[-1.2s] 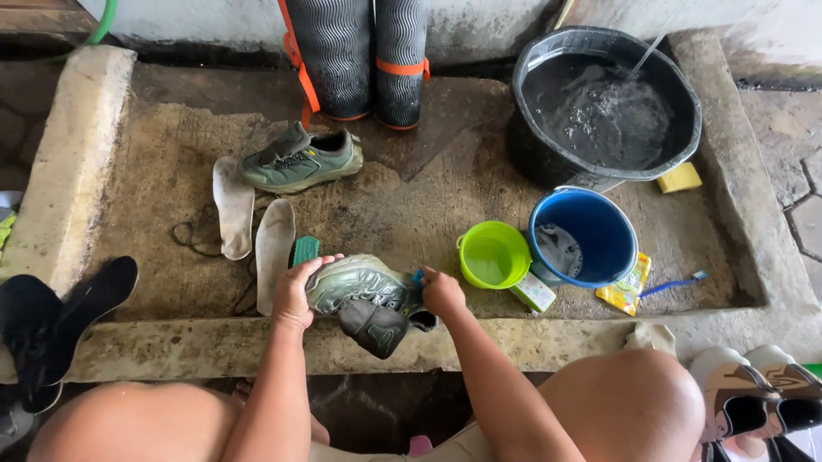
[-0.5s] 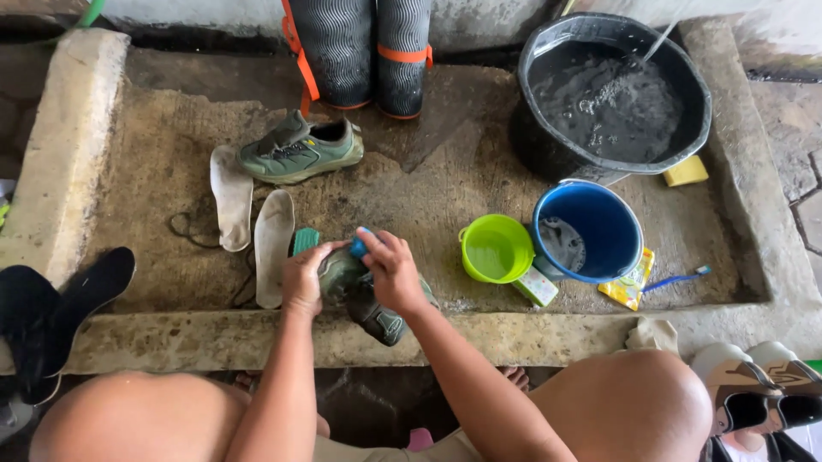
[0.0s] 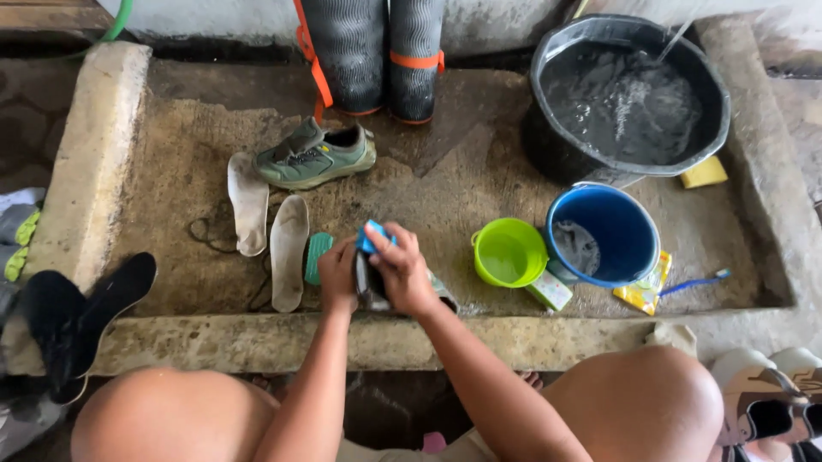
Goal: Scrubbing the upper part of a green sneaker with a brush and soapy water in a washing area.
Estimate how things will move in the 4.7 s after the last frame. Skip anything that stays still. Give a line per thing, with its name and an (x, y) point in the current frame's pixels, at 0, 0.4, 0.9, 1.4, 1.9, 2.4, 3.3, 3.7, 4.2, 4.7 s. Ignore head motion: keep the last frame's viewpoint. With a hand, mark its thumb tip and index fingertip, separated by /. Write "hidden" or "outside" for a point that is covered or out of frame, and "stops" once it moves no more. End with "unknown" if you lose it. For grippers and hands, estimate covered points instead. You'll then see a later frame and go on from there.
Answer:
green sneaker: (376, 285) (379, 270) (400, 278) (403, 270) (400, 275) (398, 280) (387, 253) (380, 241) (379, 254) (374, 247)
small blue scrub brush: (372, 237) (391, 246) (457, 236) (408, 231) (354, 259) (388, 235) (416, 263) (394, 246) (407, 270) (385, 267)
left hand: (354, 245)/(365, 239) (352, 237)/(364, 231) (387, 257)/(376, 231) (388, 269)/(387, 233) (388, 273)/(390, 256) (395, 288)/(389, 245) (376, 225)/(361, 225) (369, 223)/(355, 234) (349, 224)/(341, 238) (353, 229)/(344, 240)
right hand: (376, 260)/(373, 230) (385, 259)/(389, 231) (453, 238)/(457, 218) (406, 251)/(394, 231) (362, 268)/(353, 266) (400, 247)/(394, 221) (422, 274)/(423, 252) (398, 263)/(402, 239) (406, 280)/(407, 258) (388, 278)/(389, 255)

